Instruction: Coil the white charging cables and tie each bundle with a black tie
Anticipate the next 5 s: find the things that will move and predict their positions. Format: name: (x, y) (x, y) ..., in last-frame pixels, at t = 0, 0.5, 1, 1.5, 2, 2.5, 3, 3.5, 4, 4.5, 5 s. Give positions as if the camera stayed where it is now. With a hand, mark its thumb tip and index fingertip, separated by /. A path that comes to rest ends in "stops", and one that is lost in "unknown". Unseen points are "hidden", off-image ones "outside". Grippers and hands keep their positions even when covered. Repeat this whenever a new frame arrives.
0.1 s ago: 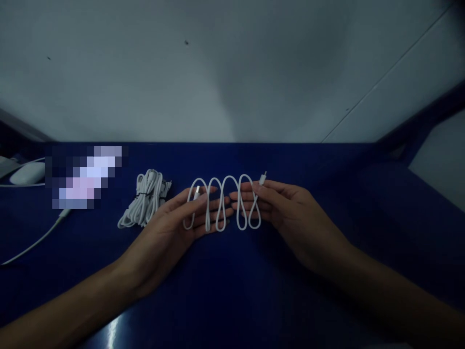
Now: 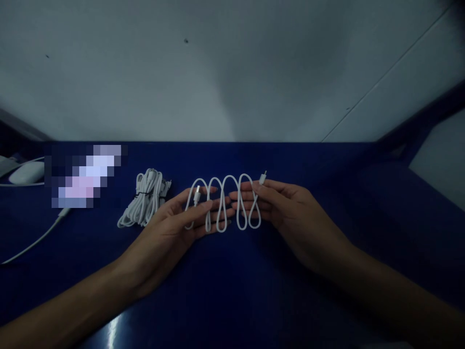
white charging cable: (223, 203) (224, 202) (224, 202) (224, 204) (224, 206) (225, 203) (225, 202) (225, 202) (223, 202) (220, 205) (218, 218)
left hand: (216, 199)/(221, 193) (213, 198)/(221, 188) (212, 198)/(219, 189) (213, 199)/(218, 187) (216, 199)/(229, 195) (213, 198)/(221, 190) (212, 196)/(218, 191) (210, 195)/(221, 189) (211, 195)/(221, 189) (211, 194)/(222, 186) (220, 202)/(235, 206)
right hand: (249, 178)/(238, 188) (249, 180)/(239, 189) (249, 178)/(238, 189) (247, 179)/(237, 190) (248, 180)/(237, 189) (247, 180)/(237, 190) (248, 181)/(239, 191) (247, 183)/(238, 189) (246, 185)/(241, 202) (239, 194)/(233, 202) (227, 216)/(231, 210)

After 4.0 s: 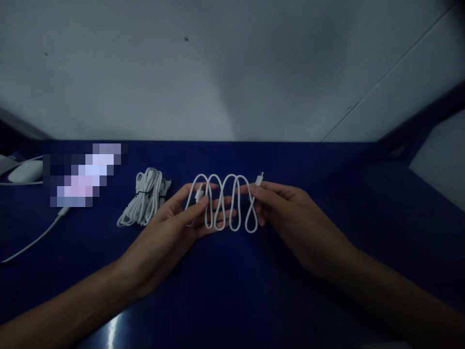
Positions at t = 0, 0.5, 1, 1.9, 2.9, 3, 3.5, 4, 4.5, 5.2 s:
white charging cable: (222, 202) (219, 204) (218, 218) (227, 235) (230, 256) (236, 253) (236, 260) (231, 265) (225, 258) (206, 188)
left hand: (211, 195)/(220, 189) (210, 193)/(221, 186) (219, 202)/(235, 206) (229, 212)/(216, 257) (235, 233)/(226, 278) (235, 237)/(227, 277) (240, 238)/(241, 285) (239, 232)/(247, 295) (236, 238)/(225, 285) (206, 191)/(200, 221)
right hand: (245, 185)/(241, 202) (238, 193)/(232, 202) (227, 216)/(231, 210) (225, 238)/(223, 228) (240, 227)/(249, 261) (245, 220)/(259, 262) (244, 222)/(252, 264) (246, 227)/(256, 266) (231, 224)/(242, 241) (242, 187)/(234, 184)

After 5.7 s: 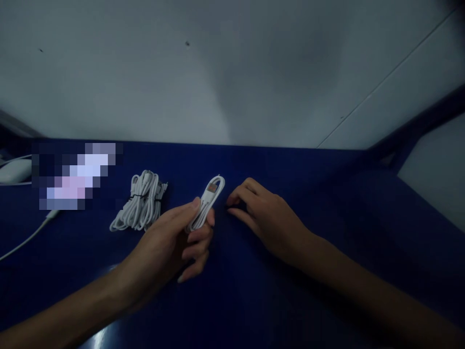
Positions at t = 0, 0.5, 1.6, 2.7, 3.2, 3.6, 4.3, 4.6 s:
white charging cable: (204, 206) (201, 204) (213, 212) (210, 217) (209, 216) (209, 216) (213, 219) (214, 219)
black twist tie: hidden hidden (214, 214) (211, 225) stops
left hand: (205, 201)/(216, 227) (204, 204)/(200, 234) (209, 205)/(213, 246) (205, 210)/(197, 266) (204, 210)/(171, 262) (206, 213)/(189, 258) (206, 218)/(204, 258) (211, 214)/(212, 250)
right hand: (234, 210)/(230, 208) (227, 209)/(229, 210) (231, 223)/(224, 229) (235, 238)/(228, 240) (231, 242)/(227, 245) (226, 236)/(218, 239) (222, 236)/(219, 239) (215, 238)/(233, 226)

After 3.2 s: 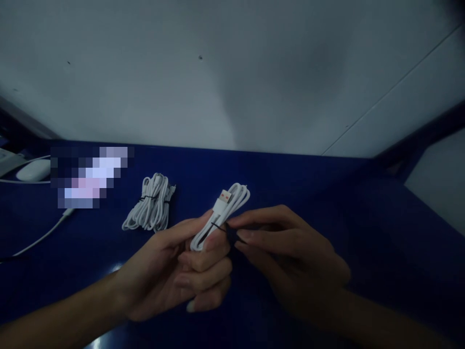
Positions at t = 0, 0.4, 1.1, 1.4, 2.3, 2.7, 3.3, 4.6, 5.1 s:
white charging cable: (219, 219) (219, 219) (223, 222) (224, 222) (230, 244) (238, 232) (230, 224) (227, 216) (229, 214)
black twist tie: (219, 227) (219, 225) (221, 225) (220, 224) (225, 245) (225, 236) (225, 226) (220, 218) (221, 219)
left hand: (214, 213)/(185, 261) (216, 216)/(201, 258) (215, 221)/(214, 259) (220, 217)/(221, 251) (222, 238)/(206, 282) (232, 226)/(242, 258) (223, 216)/(222, 243) (226, 224)/(233, 230) (225, 223)/(237, 216)
right hand: (239, 244)/(237, 246) (235, 238)/(229, 241) (232, 238)/(229, 241) (224, 240)/(242, 229) (217, 262)/(229, 233) (221, 230)/(251, 245) (227, 235)/(234, 244) (225, 228)/(231, 257) (226, 225)/(229, 251)

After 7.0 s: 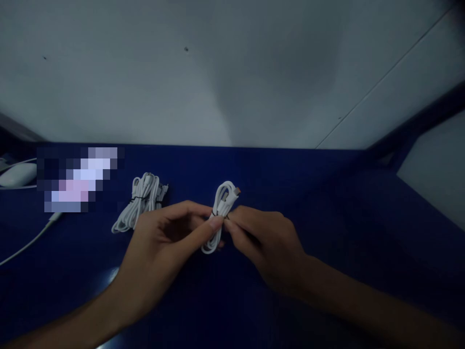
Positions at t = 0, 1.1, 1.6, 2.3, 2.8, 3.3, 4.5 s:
white charging cable: (219, 215) (223, 226) (218, 221) (218, 225) (215, 225) (210, 237) (212, 239)
black twist tie: (217, 214) (225, 215) (224, 220) (219, 217) (216, 228) stops
left hand: (223, 228)/(228, 218) (226, 231)/(230, 216) (223, 227)/(224, 221) (221, 230)/(230, 203) (221, 217)/(218, 233) (217, 211)/(225, 209) (219, 216)/(222, 212)
right hand: (225, 225)/(234, 245) (226, 223)/(241, 249) (227, 237)/(247, 257) (227, 219)/(240, 246) (223, 230)/(233, 252) (224, 237)/(239, 255) (221, 236)/(243, 257)

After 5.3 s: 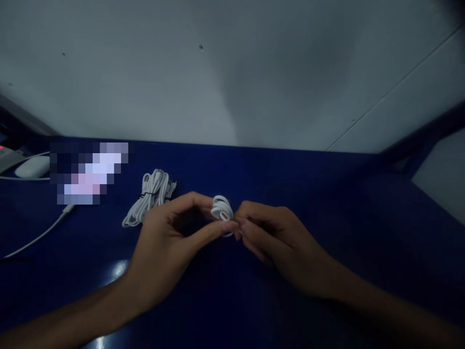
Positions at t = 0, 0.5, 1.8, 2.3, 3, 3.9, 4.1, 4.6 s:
white charging cable: (223, 213) (224, 224) (222, 219) (231, 210) (232, 213) (231, 216) (230, 217) (234, 220)
left hand: (233, 223)/(231, 216) (228, 213)/(236, 214) (226, 205)/(231, 236) (231, 214)/(234, 244) (231, 215)/(239, 245) (233, 216)/(244, 251) (238, 223)/(250, 245) (239, 229)/(237, 259)
right hand: (234, 223)/(246, 250) (234, 229)/(246, 251) (228, 223)/(241, 223) (229, 220)/(242, 212) (242, 203)/(236, 204) (233, 218)/(231, 208) (231, 223)/(230, 210) (244, 219)/(229, 206)

